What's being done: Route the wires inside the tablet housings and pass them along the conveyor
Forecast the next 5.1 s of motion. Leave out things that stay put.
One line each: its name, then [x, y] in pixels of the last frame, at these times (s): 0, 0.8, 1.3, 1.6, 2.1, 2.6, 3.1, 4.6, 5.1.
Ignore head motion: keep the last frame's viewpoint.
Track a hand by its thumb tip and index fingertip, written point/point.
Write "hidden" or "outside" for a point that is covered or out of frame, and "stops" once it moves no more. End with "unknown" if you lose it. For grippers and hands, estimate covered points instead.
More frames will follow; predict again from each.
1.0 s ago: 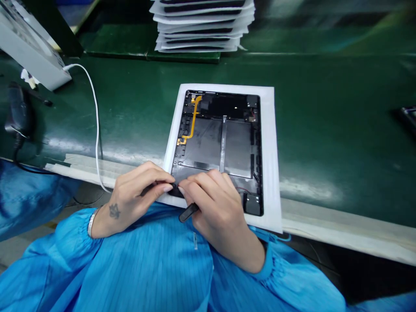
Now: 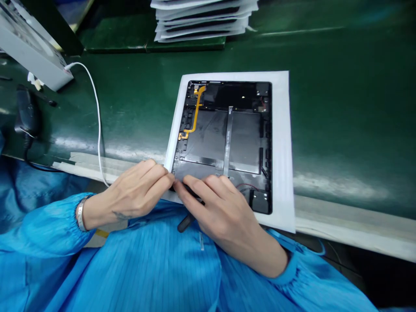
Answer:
black tablet housing on white sheet: [225, 144] [216, 143] [205, 140] [205, 143] [208, 137] [209, 143] [214, 146] [207, 145] [211, 143]
black pry stick: [185, 224] [191, 211] hidden hidden hidden hidden [219, 271] [213, 199] [255, 222]
left hand: [164, 185]/[172, 182] [161, 192]/[171, 183] [171, 189]/[179, 159] [171, 188]/[179, 162] [172, 189]/[179, 161] [171, 189]/[177, 160] [160, 191]/[177, 183] [173, 191]/[184, 183] [167, 191]/[179, 184]
right hand: [188, 194]/[175, 181] [185, 216]/[178, 166] [197, 187]/[176, 177] [197, 189]/[177, 179] [178, 193]/[179, 190] [184, 188]/[178, 183] [189, 249]/[184, 213] [183, 185]/[175, 190] [211, 200]/[203, 199]

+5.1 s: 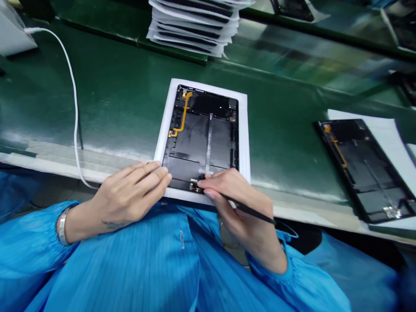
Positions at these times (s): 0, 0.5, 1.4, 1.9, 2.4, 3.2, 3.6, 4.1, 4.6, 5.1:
black tablet housing on white sheet: [203, 140] [203, 142] [207, 143] [208, 142] [209, 142] [212, 142] [210, 141] [209, 142] [210, 143] [214, 142]
black pry stick: [237, 205] [227, 227] [288, 211] [269, 237] [297, 210] [269, 191] [286, 187] [302, 206] [318, 219] [274, 217]
left hand: [159, 185]/[170, 177] [179, 188]/[186, 178] [201, 191]/[209, 182] [200, 190]/[215, 184] [205, 197]/[216, 185] [202, 193]/[214, 187] [199, 193]/[213, 186] [201, 192]/[213, 187] [198, 191]/[212, 186] [207, 196]/[214, 189]
right hand: [201, 191]/[195, 190] [196, 200]/[191, 197] [253, 194]/[243, 188] [238, 203]/[245, 192] [253, 197]/[235, 194] [236, 193]/[225, 192] [251, 185]/[239, 186] [261, 192]/[249, 190] [266, 201]/[254, 197] [236, 204]/[227, 200]

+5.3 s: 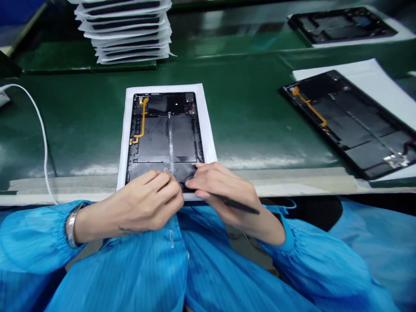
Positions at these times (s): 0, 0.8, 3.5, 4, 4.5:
black pry stick: [226, 201] [262, 193] [165, 197] [262, 179] hidden
black tablet housing on white sheet: [397, 117] [397, 117] [397, 117] [397, 117] [413, 114]
left hand: [171, 194]/[177, 188] [162, 184]/[176, 183] unknown
right hand: [200, 192]/[191, 191] [225, 182]/[207, 180] [164, 178]/[163, 189] [272, 169]/[257, 167] [345, 120]/[358, 116]

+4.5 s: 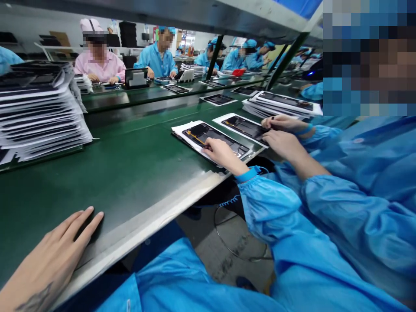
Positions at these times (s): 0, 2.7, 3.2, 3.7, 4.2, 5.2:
black pry stick: hidden hidden [144, 142] [146, 140] [158, 128] [133, 175]
white foam sheet: hidden [118, 171] [133, 151] [141, 169] [135, 181] [135, 181]
black tablet housing on white sheet: [214, 142] [58, 121] [30, 151] [95, 151] [126, 155] [114, 159]
left hand: [77, 244]/[100, 215] outside outside [55, 155]/[57, 147] [105, 147]/[105, 149] [106, 186]/[106, 193]
right hand: [200, 150]/[203, 147] [126, 128]/[126, 129] [140, 144]/[142, 140] [144, 141]/[146, 139] [147, 131]/[152, 136] [141, 172]/[132, 178]

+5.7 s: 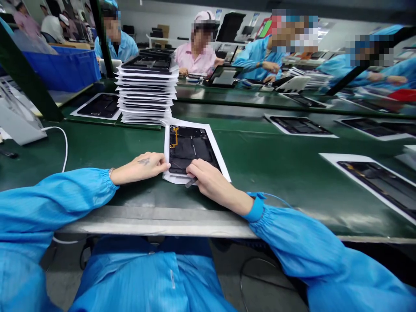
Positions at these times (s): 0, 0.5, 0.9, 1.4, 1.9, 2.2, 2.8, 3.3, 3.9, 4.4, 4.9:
black pry stick: [192, 182] [182, 182] [194, 178] [206, 171] [194, 233] [185, 226] [153, 231] [111, 240] [118, 232] [113, 247] [113, 248]
black tablet housing on white sheet: [193, 151] [191, 149] [194, 143] [190, 143] [142, 186] [141, 177] [134, 180] [140, 181] stops
left hand: [170, 164]/[162, 170] [163, 159]/[159, 162] [185, 139]/[177, 150] [176, 141]/[178, 142] [122, 189]/[124, 179] [122, 180]/[124, 167] [114, 203]/[110, 209] [104, 217]/[110, 216] [107, 210]/[109, 210] [101, 216]/[109, 213] [91, 226]/[105, 212]
right hand: [199, 175]/[189, 179] [187, 173]/[184, 177] [191, 164]/[190, 169] [203, 172]/[195, 166] [169, 224]/[164, 213] [161, 215]/[149, 209] [141, 220]/[125, 206] [119, 212]/[113, 225] [123, 212]/[112, 215] [119, 222]/[111, 213] [115, 227]/[110, 215]

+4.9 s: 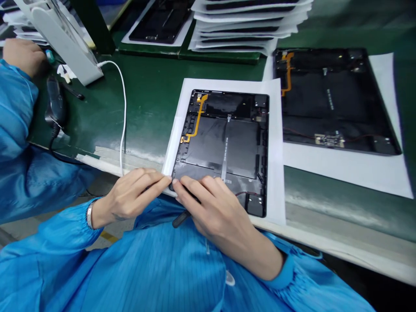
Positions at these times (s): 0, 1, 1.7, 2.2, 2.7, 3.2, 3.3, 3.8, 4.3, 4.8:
black pry stick: [181, 218] hidden hidden hidden hidden hidden hidden hidden [267, 231] [202, 249]
black tablet housing on white sheet: [222, 151] [208, 151] [219, 152] [207, 148] [202, 146] [204, 145] [208, 141] [205, 149] [207, 152] [209, 151]
left hand: [156, 189]/[171, 180] [174, 189]/[186, 164] [174, 190]/[186, 163] [176, 189]/[189, 162] [176, 189]/[188, 163] [176, 189]/[189, 165] [176, 190]/[189, 165] [176, 189]/[186, 163] [173, 188]/[181, 173] [170, 187]/[177, 180]
right hand: [181, 197]/[174, 182] [188, 188]/[175, 179] [319, 105]/[306, 92] [195, 190]/[177, 182] [191, 189]/[178, 180] [181, 194]/[183, 192] [182, 193]/[184, 193] [193, 190]/[176, 183] [223, 199]/[214, 171] [185, 212]/[174, 199]

